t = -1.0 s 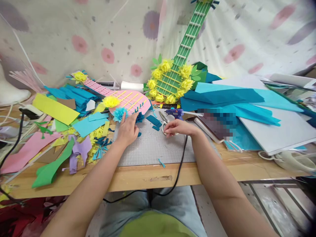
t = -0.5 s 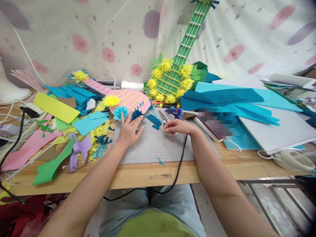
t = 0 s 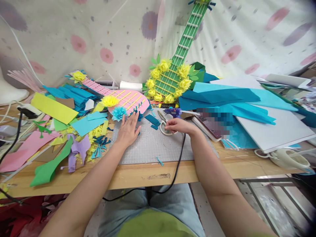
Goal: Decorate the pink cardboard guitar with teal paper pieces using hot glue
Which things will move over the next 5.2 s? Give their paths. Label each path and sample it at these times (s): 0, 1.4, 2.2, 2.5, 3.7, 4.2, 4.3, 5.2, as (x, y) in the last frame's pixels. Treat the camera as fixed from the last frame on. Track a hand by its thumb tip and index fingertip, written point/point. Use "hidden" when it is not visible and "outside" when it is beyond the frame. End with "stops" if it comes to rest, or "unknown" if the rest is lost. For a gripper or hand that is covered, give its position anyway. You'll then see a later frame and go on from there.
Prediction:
purple hot glue gun: (173, 112) (175, 112) (154, 123) (154, 123) (154, 123) (175, 110) stops
small teal paper piece: hidden (127, 130) (131, 125) (131, 124) (132, 125) (129, 124) (129, 122) (126, 123)
left hand: (140, 126)/(139, 113) (133, 130)/(131, 131) (132, 127)/(127, 121) (132, 126)/(126, 121) (133, 127)/(128, 122) (130, 125)/(130, 124) (129, 124)/(128, 123) (132, 123)/(122, 119)
right hand: (164, 129)/(168, 130) (170, 114)/(173, 116) (150, 128)/(150, 126) (149, 128)/(149, 127) (150, 128)/(150, 126) (170, 112)/(172, 114) stops

